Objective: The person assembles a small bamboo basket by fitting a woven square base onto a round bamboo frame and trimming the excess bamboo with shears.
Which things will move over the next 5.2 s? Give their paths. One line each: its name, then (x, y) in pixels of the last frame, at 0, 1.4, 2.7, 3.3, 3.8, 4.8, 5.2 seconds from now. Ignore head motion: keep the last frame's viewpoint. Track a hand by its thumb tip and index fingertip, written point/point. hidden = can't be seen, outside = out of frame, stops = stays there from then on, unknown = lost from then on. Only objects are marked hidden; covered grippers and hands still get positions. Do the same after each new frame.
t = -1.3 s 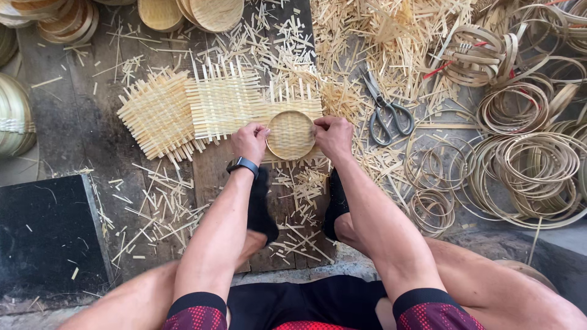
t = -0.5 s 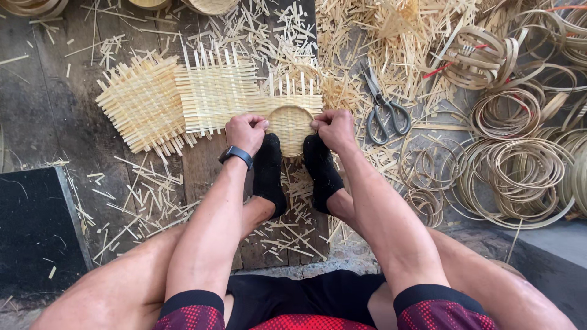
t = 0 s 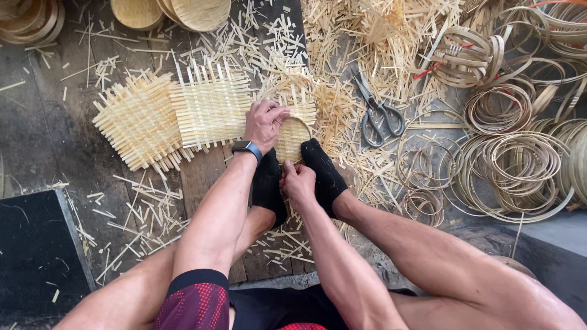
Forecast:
round bamboo frame ring: (291, 141) (296, 140) (298, 128) (296, 133) stops
metal shears: (375, 110) (375, 110) (357, 140) (331, 142) (340, 138) stops
left hand: (287, 117)/(287, 112) (289, 153)/(297, 148) (290, 149)/(300, 123) (308, 145)/(300, 118) (302, 149)/(297, 123) (301, 144)/(297, 127) (308, 142)/(287, 127)
right hand: (285, 159)/(284, 175) (397, 132)/(403, 128) (350, 154)/(367, 156) (346, 150)/(356, 142) (359, 140)/(365, 137) (345, 147)/(363, 136) (351, 142)/(364, 135)

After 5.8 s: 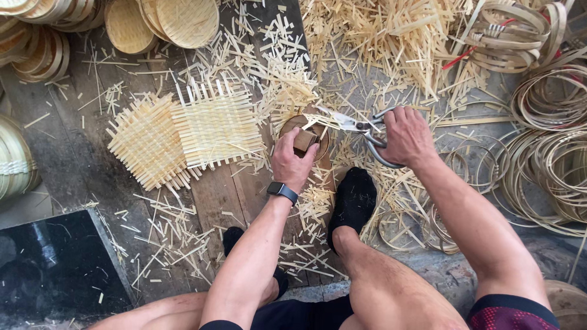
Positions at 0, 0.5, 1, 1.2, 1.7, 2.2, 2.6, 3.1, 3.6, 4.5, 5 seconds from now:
round bamboo frame ring: (303, 139) (305, 141) (302, 140) (305, 140) (305, 144) (308, 148) (312, 149) (309, 155) (306, 156) (312, 163) (294, 159)
woven bamboo base: (303, 138) (305, 141) (302, 140) (305, 140) (305, 144) (308, 148) (312, 149) (309, 155) (306, 156) (312, 163) (294, 159)
metal shears: (366, 129) (361, 132) (358, 129) (354, 131) (352, 129) (396, 101) (391, 104) stops
round wooden mold with block handle: (304, 140) (305, 142) (302, 141) (306, 143) (307, 147) (310, 150) (314, 150) (310, 153) (306, 156) (313, 176) (301, 161)
left hand: (315, 146)/(296, 130) (308, 155)/(307, 132) (315, 155)/(316, 135) (312, 154)/(319, 139) (301, 157)/(317, 146) (301, 137)/(288, 121) (299, 137)/(292, 131) (290, 152)/(293, 155) (293, 168)/(297, 167) (309, 153)/(310, 147) (287, 135)/(287, 134)
right hand: (370, 142)/(393, 121) (379, 134)/(388, 127) (368, 138)/(388, 122) (374, 139)/(381, 125) (368, 132)/(379, 120) (369, 130)/(382, 118) (331, 135)/(333, 137) (333, 154)/(334, 155) (328, 159)/(330, 162) (317, 143)/(317, 142) (323, 153)/(333, 136)

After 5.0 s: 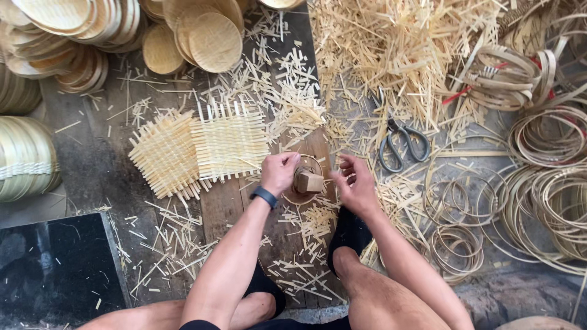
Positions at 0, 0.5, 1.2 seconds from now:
round wooden mold with block handle: (308, 182) (316, 180) (332, 183)
left hand: (297, 156)/(297, 155) (296, 164)/(303, 167) (251, 113)/(262, 124)
right hand: (330, 174)/(340, 159) (310, 181)/(323, 177) (340, 172)/(337, 175)

